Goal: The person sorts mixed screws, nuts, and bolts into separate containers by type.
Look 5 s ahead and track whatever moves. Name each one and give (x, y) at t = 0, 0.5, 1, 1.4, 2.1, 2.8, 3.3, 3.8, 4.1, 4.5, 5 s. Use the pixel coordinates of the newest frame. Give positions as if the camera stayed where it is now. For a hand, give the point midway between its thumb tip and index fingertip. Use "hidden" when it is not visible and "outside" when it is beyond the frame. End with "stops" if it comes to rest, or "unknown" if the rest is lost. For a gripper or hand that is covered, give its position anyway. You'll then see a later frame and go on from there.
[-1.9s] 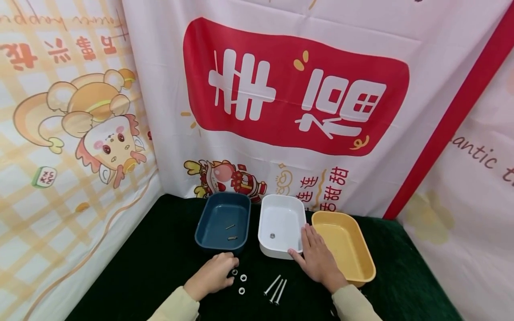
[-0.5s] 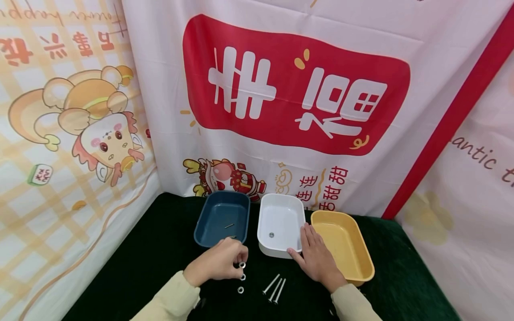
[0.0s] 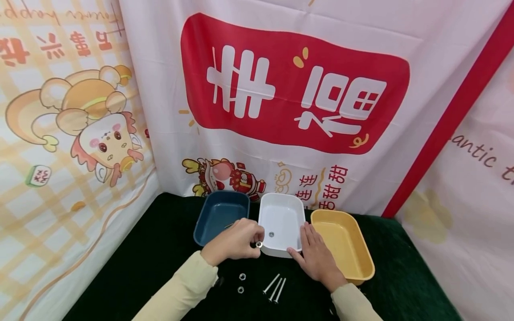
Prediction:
silver hex nut: (259, 244) (272, 229) (285, 230) stops
silver hex nut: (243, 276) (243, 276) (243, 276) (243, 276) (243, 276) (243, 276) (243, 276) (243, 277) (245, 276) (250, 271) (259, 256)
left hand: (256, 247) (269, 231) (278, 216) (270, 222) (250, 259) (238, 277) (239, 278) (239, 279) (241, 279) (245, 273) (254, 258)

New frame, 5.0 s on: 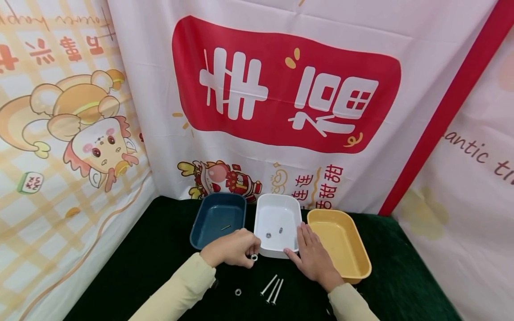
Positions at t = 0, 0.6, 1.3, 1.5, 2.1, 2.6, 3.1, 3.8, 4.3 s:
silver hex nut: (254, 258) (270, 234) (268, 220) (264, 232) stops
left hand: (250, 259) (265, 237) (266, 220) (267, 210) (264, 215) (259, 236) (250, 257) (239, 289) (235, 296)

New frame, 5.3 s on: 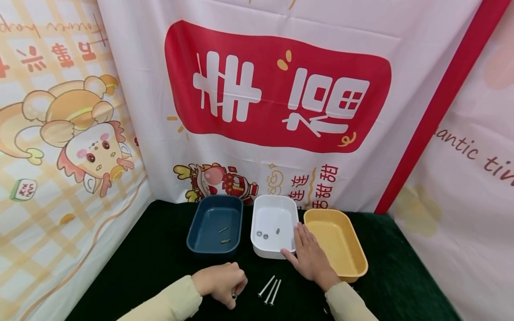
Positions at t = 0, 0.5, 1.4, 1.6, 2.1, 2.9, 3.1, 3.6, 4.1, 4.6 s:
silver hex nut: (234, 295) (246, 269) (267, 227) (267, 221) (269, 211) stops
left hand: (231, 300) (244, 273) (265, 231) (265, 224) (265, 210) (257, 216) (255, 222) (253, 248) (259, 279) (261, 294)

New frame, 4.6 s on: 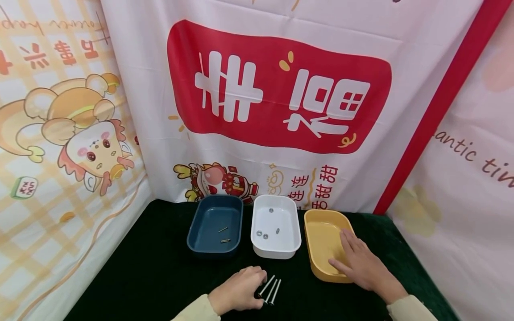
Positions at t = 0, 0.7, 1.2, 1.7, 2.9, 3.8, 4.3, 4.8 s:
long silver bolt: (267, 285) (267, 285) (265, 282) (263, 279) (291, 257) (313, 250) (326, 242) (326, 242)
left hand: (261, 293) (261, 293) (255, 290) (252, 283) (280, 260) (307, 253) (316, 246) (301, 244)
right hand: (329, 245) (341, 253) (342, 252) unknown

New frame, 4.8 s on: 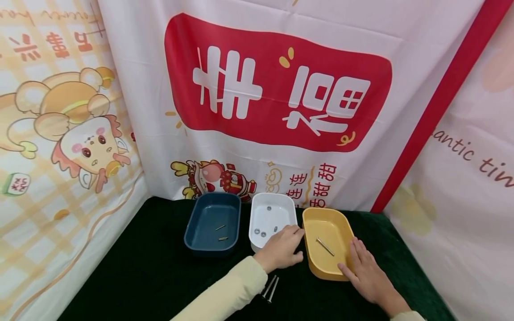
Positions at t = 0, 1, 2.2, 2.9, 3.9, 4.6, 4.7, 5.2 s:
long silver bolt: (269, 286) (269, 286) (269, 285) (265, 276) (277, 265) (296, 257) (300, 256) (314, 251)
left hand: (300, 243) (269, 275) (264, 292) (253, 279) (262, 268) (282, 258) (285, 257) (300, 251)

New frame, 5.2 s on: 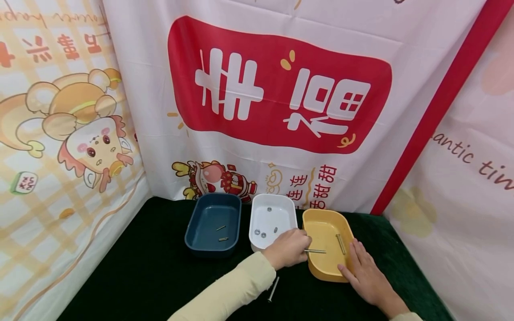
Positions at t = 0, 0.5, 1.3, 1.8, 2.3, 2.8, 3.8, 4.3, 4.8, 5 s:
long silver bolt: (314, 251) (329, 250) (342, 256) stops
long silver bolt: (274, 289) (274, 289) (274, 289) (274, 289) (274, 289) (274, 289) (275, 290) (278, 285) (287, 275) (293, 272)
left hand: (301, 252) (316, 246) (299, 246) (276, 272) (269, 291) (268, 299) (266, 294) (269, 287) (276, 277) (282, 274)

